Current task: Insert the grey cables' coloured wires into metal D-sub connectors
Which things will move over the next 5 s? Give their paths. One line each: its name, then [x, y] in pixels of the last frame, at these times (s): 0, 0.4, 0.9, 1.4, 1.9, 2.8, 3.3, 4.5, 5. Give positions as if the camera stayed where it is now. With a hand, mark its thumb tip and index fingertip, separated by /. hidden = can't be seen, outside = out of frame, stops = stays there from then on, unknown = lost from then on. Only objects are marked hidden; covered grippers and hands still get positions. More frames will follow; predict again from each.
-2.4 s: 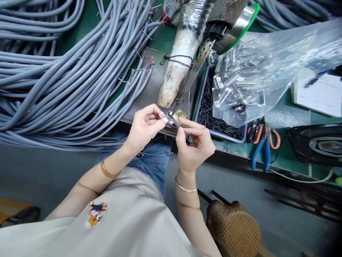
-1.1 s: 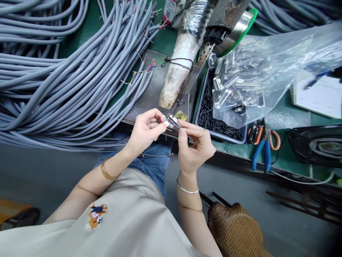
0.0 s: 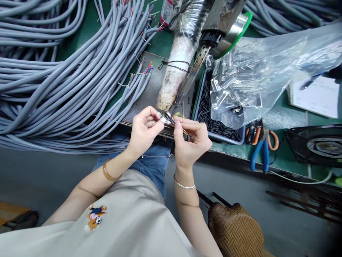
metal D-sub connector: [169, 118] [170, 118] [169, 119] [169, 118] [171, 129] [168, 131] [168, 127] [171, 121] [171, 121]
grey cable with coloured wires: [158, 119] [158, 118] [158, 120] [157, 117] [159, 128] [157, 131] [157, 128] [158, 121] [158, 122]
thin solder wire: [183, 109] [184, 107] [184, 107] [183, 108] [184, 108] [190, 121] hidden hidden hidden
left hand: [173, 120]/[159, 120] [175, 120]/[160, 119] [173, 122]/[160, 122] [172, 118]/[160, 119] [174, 134]/[163, 131] [168, 136]/[159, 134] [172, 129]/[159, 130] [172, 121]/[161, 124] [173, 122]/[161, 124]
right hand: [176, 122]/[177, 127] [176, 124]/[177, 127] [173, 126]/[175, 129] [173, 126]/[173, 129] [178, 132]/[178, 134] [196, 143]/[201, 142] [173, 137]/[174, 140] [175, 130]/[175, 133] [173, 130]/[173, 133]

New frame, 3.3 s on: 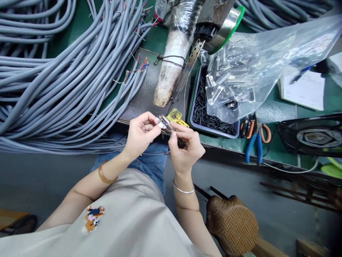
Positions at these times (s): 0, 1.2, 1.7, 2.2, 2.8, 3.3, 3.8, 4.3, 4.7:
metal D-sub connector: [166, 124] [168, 117] [168, 117] [167, 117] [169, 115] [167, 117] [170, 126] [172, 137] [172, 142]
grey cable with coloured wires: [155, 124] [156, 117] [155, 118] [155, 117] [155, 115] [155, 118] [156, 129] [161, 138] [158, 150]
thin solder wire: hidden hidden hidden hidden hidden hidden hidden [187, 100] [188, 109]
left hand: [169, 126]/[157, 127] [169, 117]/[159, 120] [170, 118]/[158, 121] [170, 120]/[158, 120] [171, 117]/[160, 117] [168, 121]/[159, 120] [171, 132]/[162, 130] [169, 140]/[163, 135] [166, 153]/[168, 155]
right hand: [171, 134]/[171, 136] [172, 126]/[172, 129] [171, 126]/[171, 129] [170, 127]/[172, 130] [170, 124]/[171, 126] [168, 127]/[170, 131] [175, 132]/[177, 133] [173, 139]/[176, 143] [175, 141]/[181, 146]

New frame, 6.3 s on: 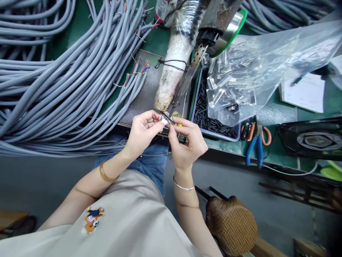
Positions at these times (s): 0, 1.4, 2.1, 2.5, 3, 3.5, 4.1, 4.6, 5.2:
metal D-sub connector: [167, 118] [168, 119] [169, 118] [168, 120] [169, 127] [167, 139] [168, 149] [168, 145] [166, 142]
grey cable with coloured wires: [157, 121] [157, 119] [157, 117] [157, 122] [157, 129] [155, 136] [154, 146] [153, 144] [150, 146]
thin solder wire: hidden hidden hidden [186, 104] [193, 115] [201, 128] [185, 124] [191, 125] [189, 119]
left hand: [170, 122]/[164, 124] [172, 122]/[162, 124] [174, 124]/[164, 123] [171, 126]/[162, 126] [170, 134]/[163, 130] [165, 142]/[161, 137] [166, 153]/[162, 146] [169, 150]/[160, 143] [165, 147]/[162, 147]
right hand: [171, 126]/[170, 128] [169, 128]/[170, 132] [170, 125]/[170, 128] [169, 129]/[169, 133] [171, 134]/[172, 137] [203, 146]/[202, 143] [173, 143]/[165, 139] [170, 147]/[169, 141] [174, 143]/[172, 136]

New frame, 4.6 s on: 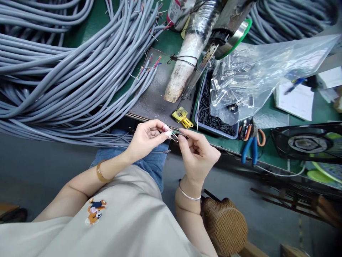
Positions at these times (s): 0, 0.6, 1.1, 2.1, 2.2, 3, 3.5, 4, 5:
metal D-sub connector: [175, 134] [174, 131] [176, 129] [176, 114] [176, 113] [177, 112] [175, 111] [178, 110] [177, 122]
grey cable with coloured wires: [161, 133] [159, 133] [158, 134] [161, 119] [160, 119] [161, 118] [161, 119] [161, 116] [162, 125]
thin solder wire: [198, 116] [196, 111] [199, 110] [198, 103] [197, 103] [197, 100] hidden hidden [205, 113]
left hand: [176, 138]/[168, 133] [174, 134]/[170, 134] [175, 133]/[169, 133] [176, 118]/[167, 117] [177, 118]/[167, 116] [177, 118]/[168, 115] [175, 116]/[169, 115] [173, 112]/[170, 113] [175, 130]/[171, 126]
right hand: [177, 136]/[177, 130] [181, 133]/[179, 127] [191, 133]/[191, 126] [183, 123]/[185, 129] [182, 122]/[185, 127] [182, 122]/[182, 128] [181, 121]/[181, 126] [181, 118]/[181, 121] [199, 129]/[198, 127]

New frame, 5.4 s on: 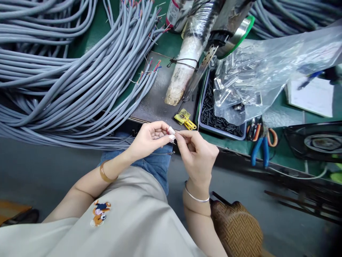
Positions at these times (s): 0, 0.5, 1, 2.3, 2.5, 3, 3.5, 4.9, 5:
metal D-sub connector: [175, 136] [177, 135] [179, 127] [178, 113] [179, 112] [176, 116] [176, 125] [176, 114] [176, 114]
grey cable with coloured wires: [161, 135] [164, 131] [164, 127] [161, 120] [162, 119] [161, 122] [164, 126] [161, 121] [161, 121]
thin solder wire: [199, 116] [208, 120] [198, 113] [196, 102] [195, 101] [197, 104] [199, 107] [198, 104] [198, 105]
left hand: [181, 143]/[173, 135] [180, 134]/[168, 130] [178, 126]/[168, 126] [175, 117]/[171, 118] [176, 116]/[172, 116] [179, 121]/[170, 121] [182, 128]/[170, 127] [170, 118]/[172, 120] [171, 120]/[173, 121]
right hand: [176, 135]/[175, 137] [216, 139]/[221, 135] [193, 134]/[191, 130] [182, 121]/[183, 124] [182, 119]/[183, 123] [181, 124]/[182, 126] [189, 129]/[190, 131] [177, 123]/[178, 127] [178, 124]/[179, 128]

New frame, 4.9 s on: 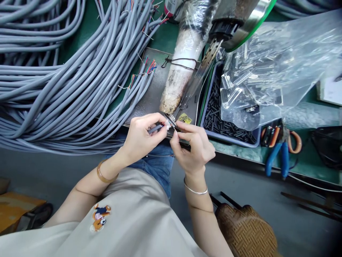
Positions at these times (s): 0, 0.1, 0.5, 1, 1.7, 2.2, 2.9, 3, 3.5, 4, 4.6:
metal D-sub connector: [172, 121] [172, 122] [178, 142] [174, 153] [173, 142] [173, 142] [170, 139] [172, 140] [170, 133] [169, 129] [172, 122]
grey cable with coloured wires: [155, 129] [155, 130] [159, 142] [153, 157] [153, 148] [155, 146] [154, 145] [155, 145] [154, 138] [153, 137] [155, 131]
thin solder wire: [197, 111] [197, 111] [188, 118] [191, 119] [199, 130] [214, 135] [193, 121] [194, 121] [194, 115] [197, 113] [199, 108]
left hand: [166, 126]/[168, 128] [167, 128]/[168, 130] [178, 146]/[167, 140] [167, 161]/[168, 165] [168, 154]/[166, 147] [165, 153]/[165, 148] [165, 148]/[159, 142] [168, 149]/[160, 142] [168, 140]/[160, 135] [170, 137]/[163, 134] [169, 129]/[165, 129]
right hand: [174, 132]/[174, 137] [174, 133]/[175, 138] [176, 146]/[179, 149] [174, 143]/[181, 149] [172, 147]/[169, 146] [245, 161]/[231, 160] [174, 148]/[175, 152] [174, 148]/[176, 152] [174, 145]/[175, 148] [173, 141]/[173, 146] [176, 133]/[177, 136]

